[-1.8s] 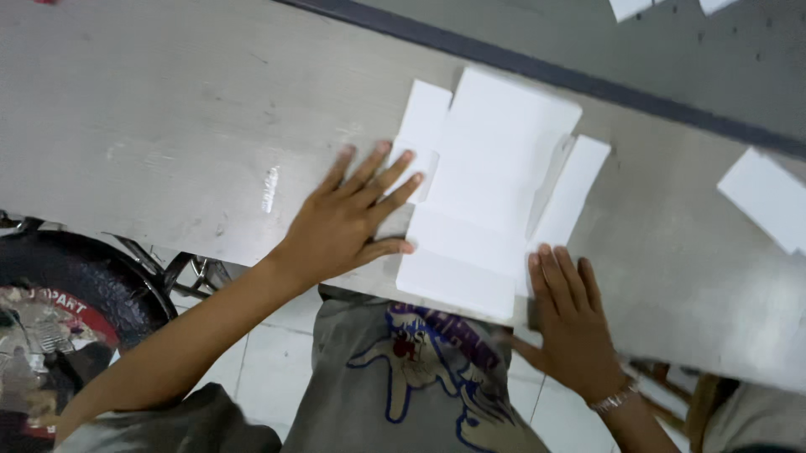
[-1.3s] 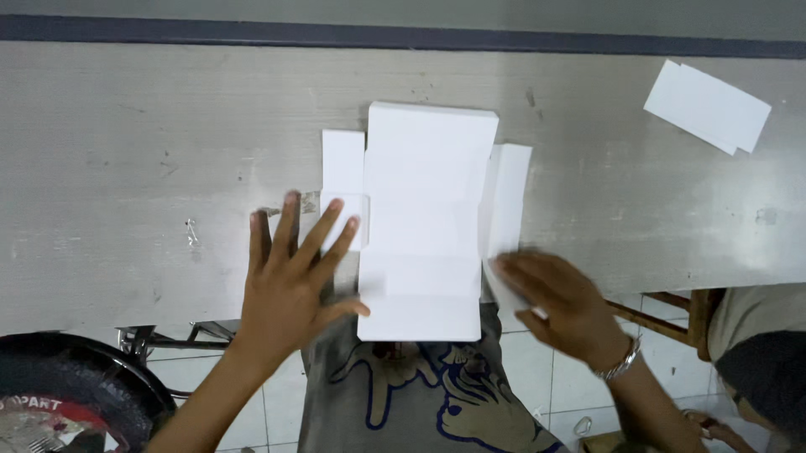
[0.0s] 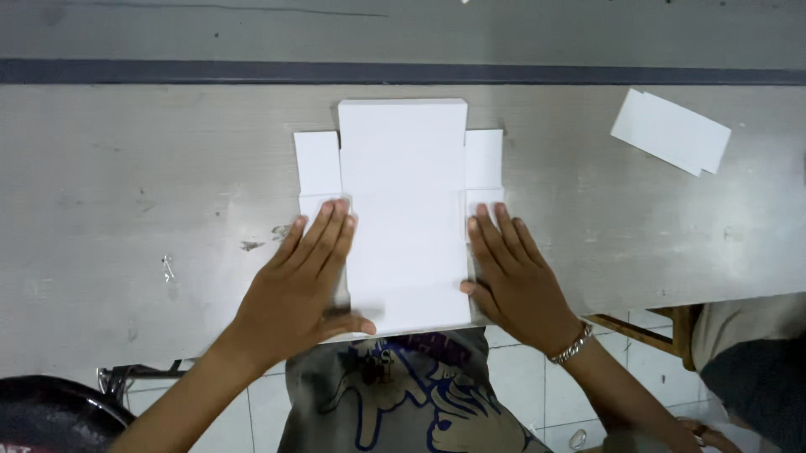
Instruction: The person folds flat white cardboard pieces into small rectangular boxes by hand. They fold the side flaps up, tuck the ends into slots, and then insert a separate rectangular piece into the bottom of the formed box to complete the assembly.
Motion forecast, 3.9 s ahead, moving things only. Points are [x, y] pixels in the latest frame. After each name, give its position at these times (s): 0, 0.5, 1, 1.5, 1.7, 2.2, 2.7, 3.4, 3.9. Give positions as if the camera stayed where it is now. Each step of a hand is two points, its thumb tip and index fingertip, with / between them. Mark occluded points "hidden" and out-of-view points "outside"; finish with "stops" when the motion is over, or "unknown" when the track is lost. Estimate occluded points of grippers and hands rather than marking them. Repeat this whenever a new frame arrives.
white cardboard box blank folded into a tray: [403, 216] [399, 207] [347, 230] [389, 242] [386, 207] [406, 252] [406, 244] stops
left hand: [379, 325]/[354, 218] [317, 231]/[316, 203] [399, 346]/[421, 296] [354, 348]/[364, 324] [322, 278]/[327, 284] [333, 346]/[341, 307] [319, 317]/[340, 290] [305, 308]/[339, 288] [326, 264]/[293, 204]
right hand: [458, 285]/[469, 223] [535, 247]/[544, 239] [433, 411]/[409, 362] [485, 193]/[490, 178] [476, 243]/[480, 201] [481, 323]/[470, 289] [480, 314]/[471, 280] [499, 293]/[476, 277] [479, 255]/[503, 213]

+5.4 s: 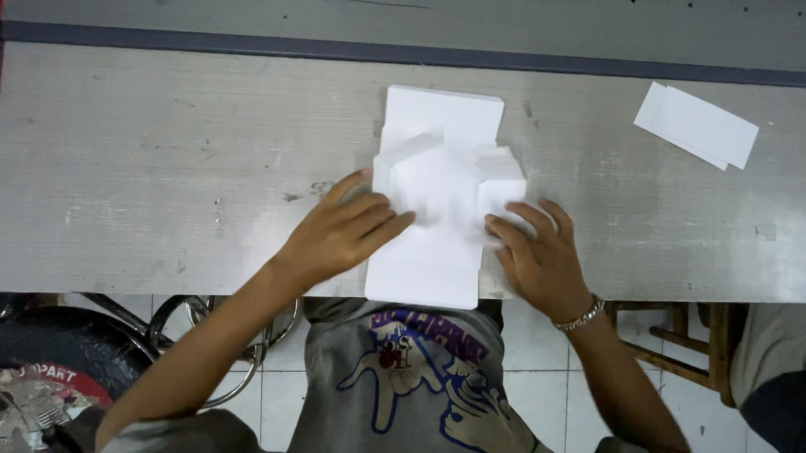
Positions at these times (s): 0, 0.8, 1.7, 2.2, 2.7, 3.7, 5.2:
white cardboard box blank folded into a tray: [437, 195] [440, 160] [439, 160] [439, 158] [444, 154] [449, 148] [484, 133]
left hand: [390, 228]/[407, 220] [406, 190]/[422, 187] [408, 187]/[417, 191] [371, 222]/[419, 182] [383, 194]/[397, 193] [403, 184]/[396, 177] [444, 163]/[437, 160]
right hand: [495, 241]/[488, 223] [467, 195]/[460, 183] [459, 192]/[461, 191] [487, 278]/[461, 188] [486, 199]/[467, 190] [463, 190]/[475, 188] [503, 183]/[495, 179]

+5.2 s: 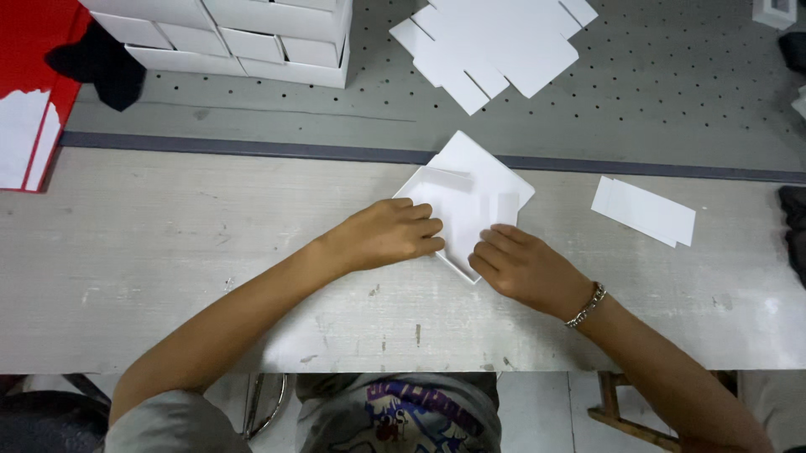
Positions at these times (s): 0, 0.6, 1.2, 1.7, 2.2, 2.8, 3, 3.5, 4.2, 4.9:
white cardboard box blank folded into a tray: [463, 220] [468, 207] [469, 207] [447, 203] [446, 207] [450, 210] [448, 211] [451, 208] [453, 231] [450, 227]
left hand: [431, 246]/[425, 243] [435, 235]/[427, 227] [436, 235]/[428, 226] [429, 251]/[426, 235] [406, 258]/[411, 237] [422, 291]/[430, 259] [422, 328]/[428, 271] [438, 297]/[434, 261] [439, 294]/[442, 263] [410, 257]/[414, 249]
right hand: [483, 261]/[476, 258] [485, 262]/[472, 258] [474, 265]/[468, 258] [469, 248]/[469, 240] [434, 259]/[442, 250] [447, 265]/[456, 255] [446, 265]/[455, 256] [444, 264]/[456, 254] [465, 290]/[473, 256] [483, 249]/[475, 242]

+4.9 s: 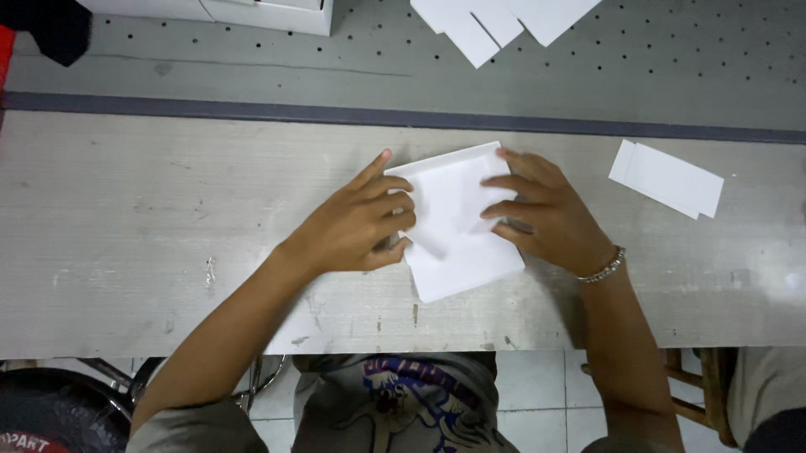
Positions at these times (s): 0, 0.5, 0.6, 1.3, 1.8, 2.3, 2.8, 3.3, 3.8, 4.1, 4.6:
white cardboard box blank folded into a tray: [453, 201] [448, 191] [447, 190] [445, 189] [445, 186] [449, 186] [452, 183] [452, 183] [454, 180] [455, 185] [453, 192]
left hand: [409, 235]/[413, 227] [412, 204]/[416, 202] [413, 203]/[418, 200] [418, 201]/[435, 205] [414, 203]/[432, 204] [379, 223]/[423, 206] [400, 204]/[414, 170] [407, 209]/[408, 201] [414, 208]/[408, 197] [415, 214]/[411, 201] [423, 222]/[406, 206]
right hand: [490, 225]/[481, 219] [461, 204]/[464, 203] [460, 204]/[464, 202] [462, 203]/[460, 200] [473, 230]/[464, 200] [497, 231]/[463, 202] [493, 208]/[480, 178] [468, 218]/[478, 201] [462, 213]/[475, 214] [460, 218]/[473, 220] [462, 225]/[473, 219]

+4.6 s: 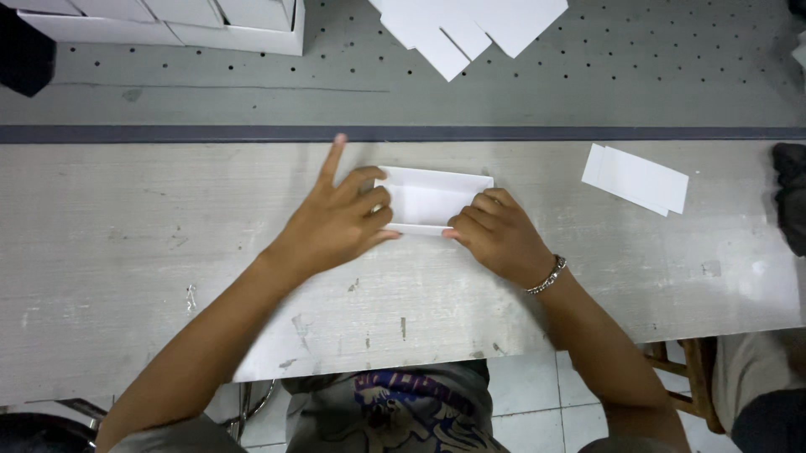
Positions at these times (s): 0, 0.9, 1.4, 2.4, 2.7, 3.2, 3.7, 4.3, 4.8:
white cardboard box blank folded into a tray: [432, 203] [432, 211] [401, 224] [404, 213] [402, 210] [420, 173] [445, 193] [443, 195] [436, 196]
left hand: [405, 234]/[387, 219] [374, 215]/[411, 221] [413, 255]/[420, 253] [419, 261]/[411, 243] [422, 258]/[415, 238] [381, 220]/[379, 208] [395, 232]/[397, 230] [397, 226]/[408, 231] [398, 252]/[397, 240]
right hand: [443, 234]/[454, 227] [482, 266]/[480, 230] [440, 283]/[436, 257] [456, 268]/[443, 263] [435, 268]/[438, 257] [469, 203]/[451, 198] [418, 238]/[423, 233] [414, 261]/[426, 249] [410, 261]/[424, 248]

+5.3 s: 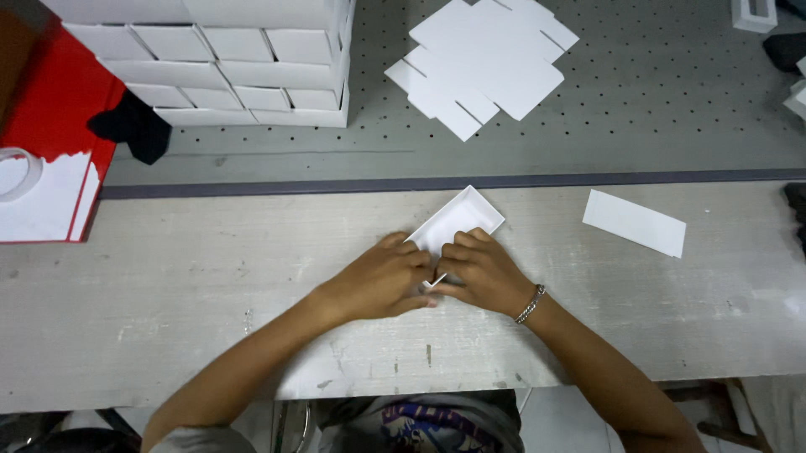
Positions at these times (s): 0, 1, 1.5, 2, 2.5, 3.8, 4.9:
white cardboard box blank folded into a tray: [453, 237] [455, 237] [445, 250] [446, 253] [447, 251] [449, 258] [455, 250]
white rectangular insert card: [635, 223] [635, 223] [629, 228] [638, 229] [655, 224] [463, 234] [462, 250]
left hand: [432, 305]/[433, 281] [442, 298]/[422, 275] [411, 280]/[415, 239] [408, 295]/[417, 226] [413, 293]/[419, 223] [413, 244]/[405, 215] [419, 282]/[420, 220]
right hand: [429, 288]/[443, 275] [431, 283]/[435, 265] [647, 264]/[666, 224] [652, 265]/[669, 227] [660, 260]/[694, 223] [505, 231]/[504, 216] [496, 275]/[488, 251]

